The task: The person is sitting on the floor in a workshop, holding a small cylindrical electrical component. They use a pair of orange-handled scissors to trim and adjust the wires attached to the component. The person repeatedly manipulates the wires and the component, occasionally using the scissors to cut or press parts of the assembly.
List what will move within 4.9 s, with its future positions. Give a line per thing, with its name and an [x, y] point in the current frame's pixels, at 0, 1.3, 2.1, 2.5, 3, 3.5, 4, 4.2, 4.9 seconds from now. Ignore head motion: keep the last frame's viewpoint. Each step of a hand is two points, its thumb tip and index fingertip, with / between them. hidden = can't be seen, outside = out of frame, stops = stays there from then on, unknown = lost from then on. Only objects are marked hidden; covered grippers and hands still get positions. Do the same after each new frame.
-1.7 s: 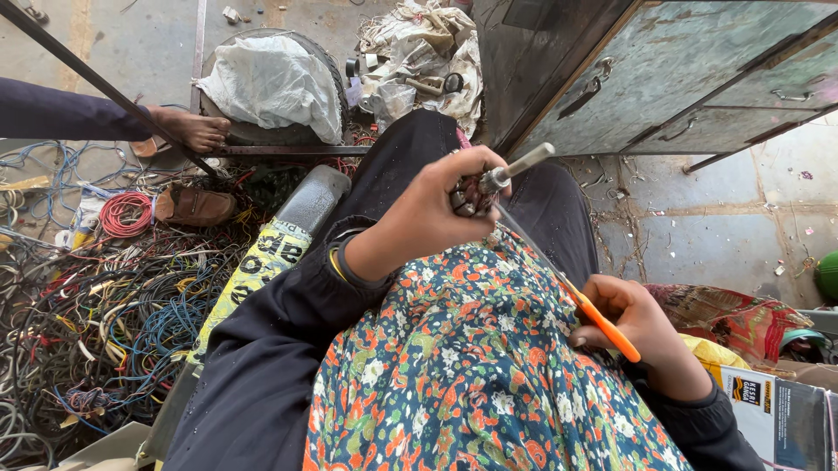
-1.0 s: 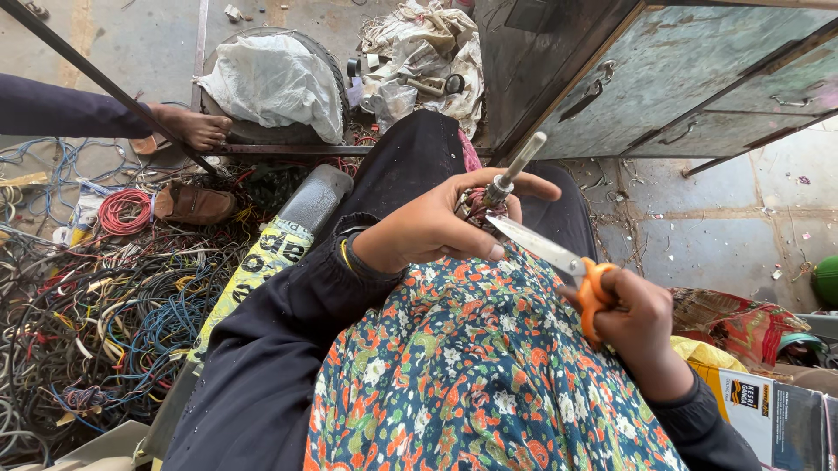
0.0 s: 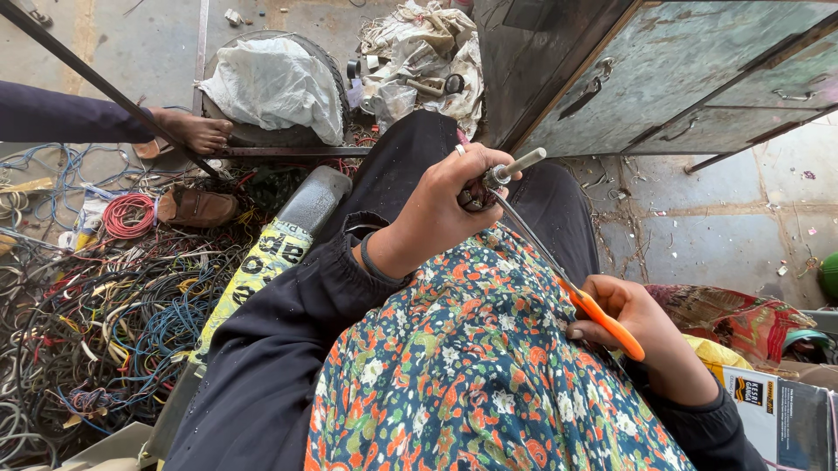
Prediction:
motor armature with metal shaft: [491, 183] [501, 190] [491, 187] [484, 178] [487, 184] [466, 170] [470, 185] [470, 188] [474, 200]
left hand: [497, 203]/[507, 170] [506, 237]/[538, 182] [496, 209]/[496, 184] [503, 196]/[499, 171] [507, 201]/[501, 173] [500, 202]/[487, 169] [505, 218]/[494, 185] [503, 215]/[494, 184] [509, 226]/[502, 193]
right hand: [572, 331]/[584, 316] [568, 326]/[597, 294] [573, 336]/[581, 316] [555, 326]/[571, 301] [591, 353]/[594, 318] [587, 355]/[598, 319] [571, 350]/[584, 316] stops

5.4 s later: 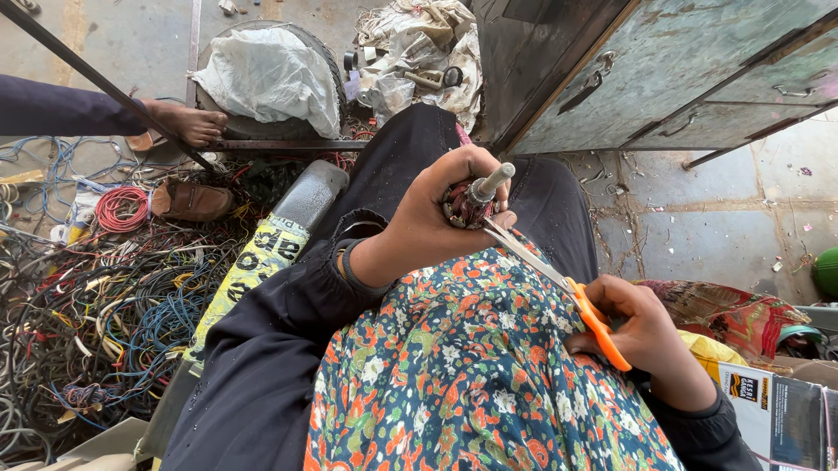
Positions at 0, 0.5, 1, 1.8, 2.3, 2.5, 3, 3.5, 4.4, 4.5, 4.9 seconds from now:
motor armature with metal shaft: [477, 196] [478, 193] [484, 190] [491, 181] [480, 178] [479, 181] [486, 192] [478, 183] [482, 200] stops
left hand: [510, 224]/[504, 190] [510, 233]/[499, 198] [494, 215]/[500, 183] [499, 245]/[506, 199] [500, 217]/[498, 179] [498, 222]/[497, 185] [512, 231]/[506, 199] [503, 213]/[499, 178] [500, 238]/[508, 193] [503, 241]/[511, 197] [511, 244]/[515, 199]
right hand: [568, 345]/[584, 312] [559, 333]/[581, 301] [580, 346]/[588, 323] [557, 317]/[585, 301] [562, 328]/[587, 306] [562, 332]/[584, 308] [558, 333]/[576, 309] [560, 326]/[586, 306] [563, 329]/[589, 306] [562, 327]/[593, 303] [563, 321]/[607, 301]

